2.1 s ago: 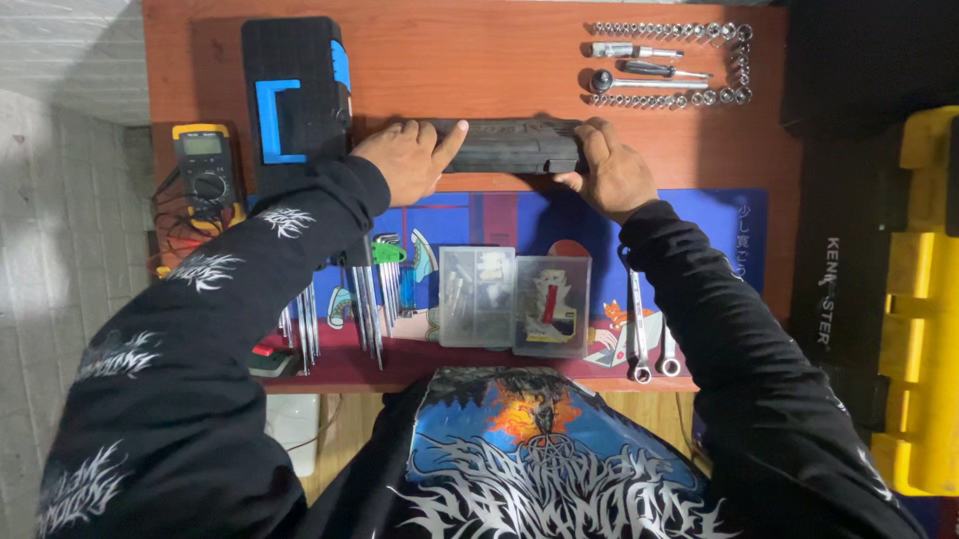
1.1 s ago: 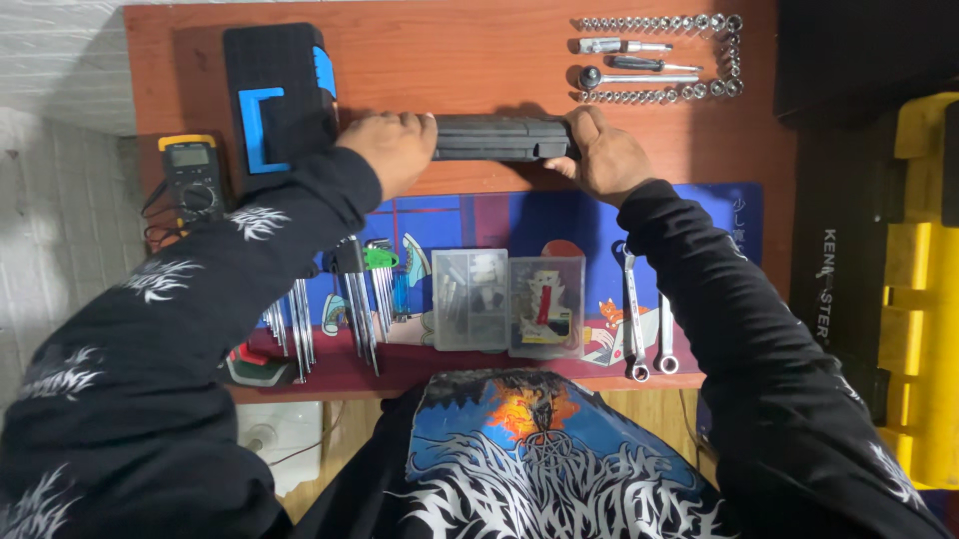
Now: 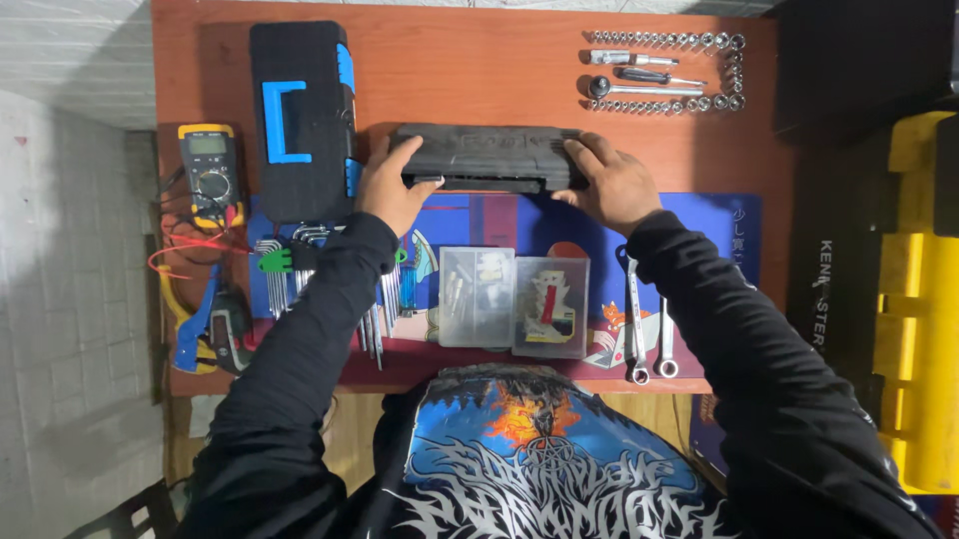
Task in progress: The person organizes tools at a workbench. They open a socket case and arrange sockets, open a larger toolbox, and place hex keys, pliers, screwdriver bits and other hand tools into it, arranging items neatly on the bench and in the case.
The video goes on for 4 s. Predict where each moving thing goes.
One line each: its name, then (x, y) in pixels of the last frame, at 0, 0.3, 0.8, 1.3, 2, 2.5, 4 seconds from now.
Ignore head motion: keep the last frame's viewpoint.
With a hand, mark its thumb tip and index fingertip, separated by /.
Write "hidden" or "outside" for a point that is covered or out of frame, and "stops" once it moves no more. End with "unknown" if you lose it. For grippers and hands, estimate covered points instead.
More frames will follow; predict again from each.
left hand: (438, 185)/(415, 141) (442, 205)/(419, 158) (441, 204)/(416, 157) (418, 102)/(393, 86) (401, 110)/(384, 92) (406, 112)/(391, 92) (560, 205)/(567, 142)
right hand: (557, 199)/(571, 142) (561, 212)/(572, 159) (562, 206)/(580, 157) (583, 124)/(602, 84) (591, 130)/(594, 102) (592, 155)/(588, 131) (584, 195)/(578, 170)

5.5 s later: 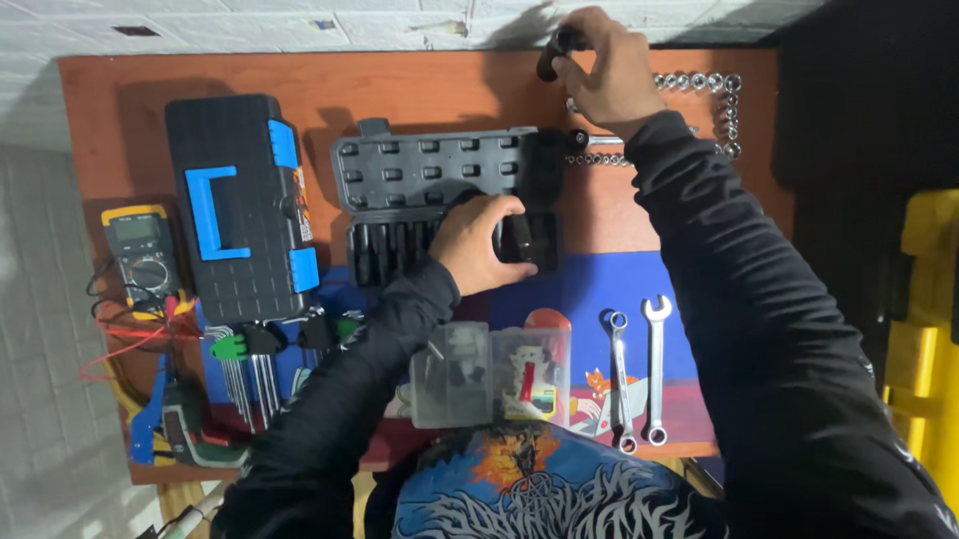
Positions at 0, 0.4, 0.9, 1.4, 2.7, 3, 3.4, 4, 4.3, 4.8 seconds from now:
black deep socket: (556, 54) (556, 66) (557, 55) hidden (553, 82) stops
black deep socket: (517, 237) (520, 223) (536, 107) (540, 62) (521, 84) stops
black deep socket: (498, 240) (498, 240) (498, 240) (498, 240) (498, 240) (498, 240) (492, 249) (493, 252) (501, 235) (519, 171)
left hand: (530, 265)/(518, 210) (533, 255)/(519, 195) (537, 105)/(509, 55) (520, 56)/(512, 45) (476, 240)/(482, 204) (477, 288)/(478, 240) (477, 290)/(478, 242) (475, 293)/(473, 256) (478, 288)/(475, 247) (481, 286)/(474, 246)
right hand: (558, 61)/(566, 24) (561, 81)/(566, 42) (576, 114)/(564, 58) (544, 86)/(540, 46) (530, 200)/(522, 180) (507, 291)/(488, 225) (509, 285)/(500, 230) (499, 263)/(487, 244) (501, 251)/(497, 220) (510, 192)/(518, 160)

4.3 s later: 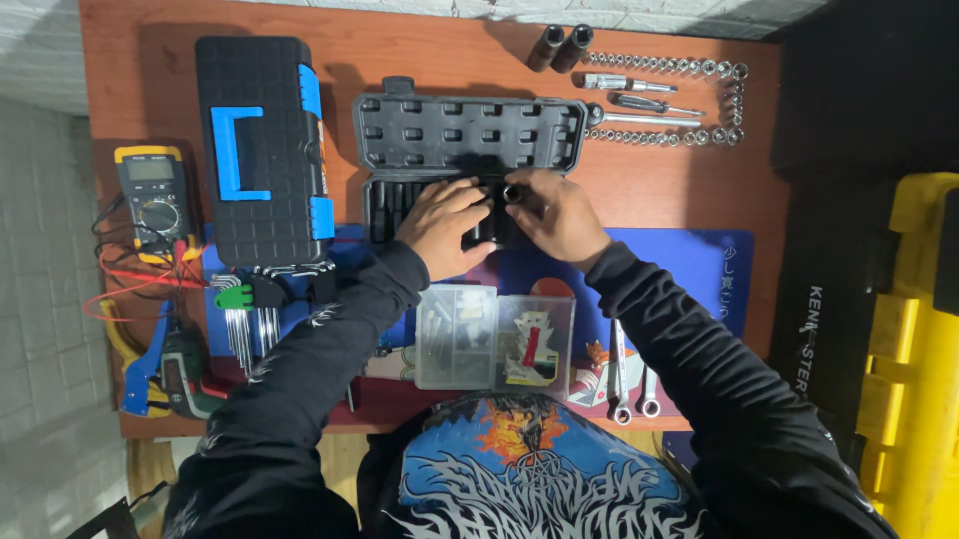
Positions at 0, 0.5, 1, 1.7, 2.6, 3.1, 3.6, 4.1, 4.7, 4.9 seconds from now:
black deep socket: (512, 198) (538, 131) (549, 38) (529, 39) (523, 54) stops
black deep socket: hidden hidden hidden hidden (480, 221) (523, 85) (515, 41) (507, 48) stops
left hand: (487, 249)/(487, 209) (490, 247)/(486, 207) (491, 244)/(492, 205) (492, 240)/(490, 203) (492, 242)/(474, 176) (484, 243)/(480, 186) (488, 243)/(486, 188) (490, 243)/(489, 188) (481, 246)/(475, 176) (472, 246)/(475, 180)
right hand: (513, 210)/(512, 178) (528, 146)/(538, 114) (525, 44)/(530, 11) (524, 56)/(525, 20) (488, 225)/(481, 194) (510, 101)/(514, 65) (509, 49)/(507, 19) (504, 56)/(504, 28) (511, 187)/(504, 160) (473, 234)/(471, 200)

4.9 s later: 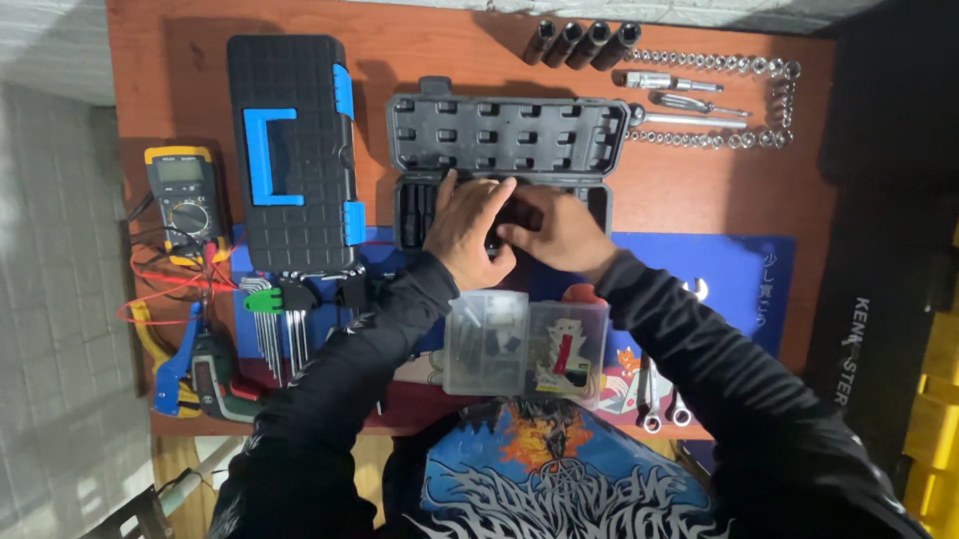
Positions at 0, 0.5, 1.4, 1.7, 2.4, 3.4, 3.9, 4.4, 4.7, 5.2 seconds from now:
black deep socket: (505, 219) (527, 182) (524, 15) (524, 22) (516, 44) stops
black deep socket: hidden hidden hidden hidden hidden (478, 213) (485, 213) (507, 151) (495, 70) (501, 33)
left hand: (503, 243)/(511, 177) (497, 242)/(489, 179) (511, 244)/(495, 181) (510, 244)/(496, 181) (510, 245)/(495, 179) (475, 247)/(451, 168) stops
right hand: (506, 232)/(504, 197) (519, 208)/(528, 179) (522, 32)/(526, 11) (526, 41)/(525, 14) (550, 84)/(548, 33) (487, 241)/(491, 186) (492, 215)/(501, 189) (505, 163)/(507, 121) (507, 76)/(508, 50) (510, 39)/(521, 24)

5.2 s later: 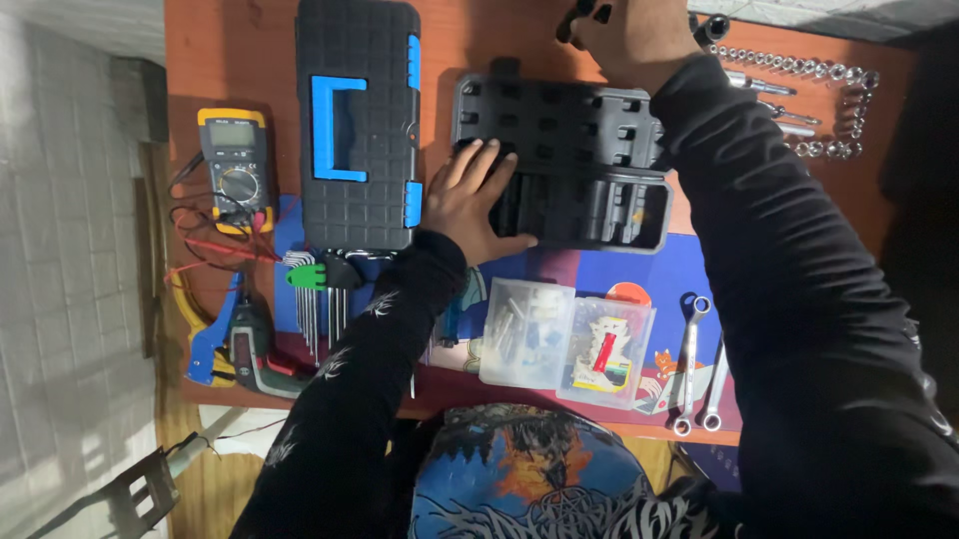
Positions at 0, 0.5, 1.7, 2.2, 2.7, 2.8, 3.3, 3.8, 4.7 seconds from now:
black deep socket: (574, 22) (574, 23) (569, 42) stops
black deep socket: hidden hidden (524, 201) (550, 135) (557, 28) (557, 26) (560, 15) (555, 22) (551, 39)
right hand: (582, 30)/(596, 15) (578, 32)/(592, 12) (527, 214)/(537, 182) (547, 149)/(553, 118) (564, 29)/(571, 20) (565, 28)/(571, 18) (562, 27)/(568, 2) (567, 37)/(573, 16) (505, 221)/(517, 184)

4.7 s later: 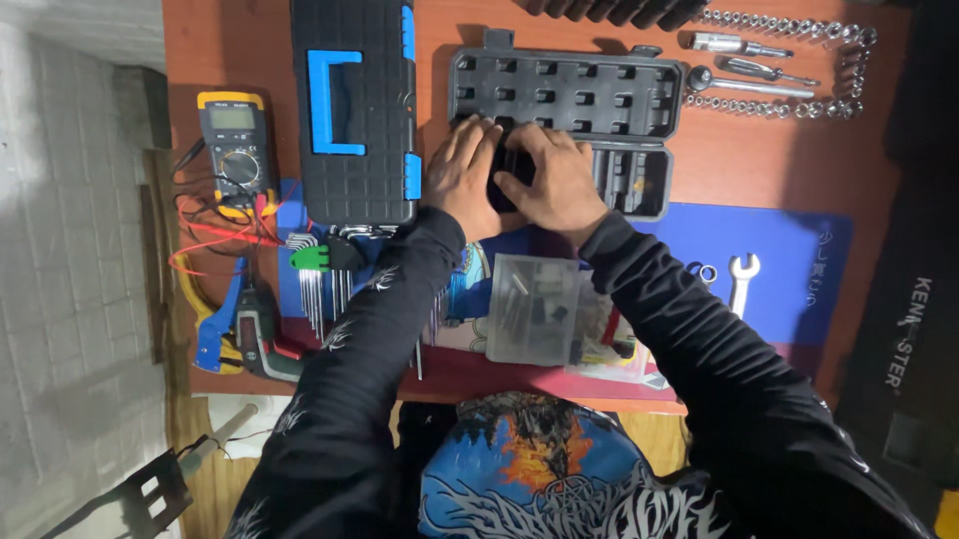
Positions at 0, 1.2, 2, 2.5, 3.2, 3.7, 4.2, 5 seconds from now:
black deep socket: (508, 168) outside outside (525, 0) (525, 0) (525, 0) (525, 0) hidden
black deep socket: hidden hidden hidden hidden hidden (504, 179) (523, 112) outside
left hand: (525, 212)/(495, 124) (531, 216)/(495, 122) (530, 215)/(495, 122) (534, 216)/(496, 125) (511, 211)/(494, 122) (517, 228)/(456, 124) (521, 229)/(465, 128) (520, 223)/(474, 122)
right hand: (502, 185)/(512, 147) outside outside (548, 16)/outside (495, 209)/(495, 146) (502, 191)/(514, 153) (513, 126)/(517, 88) outside

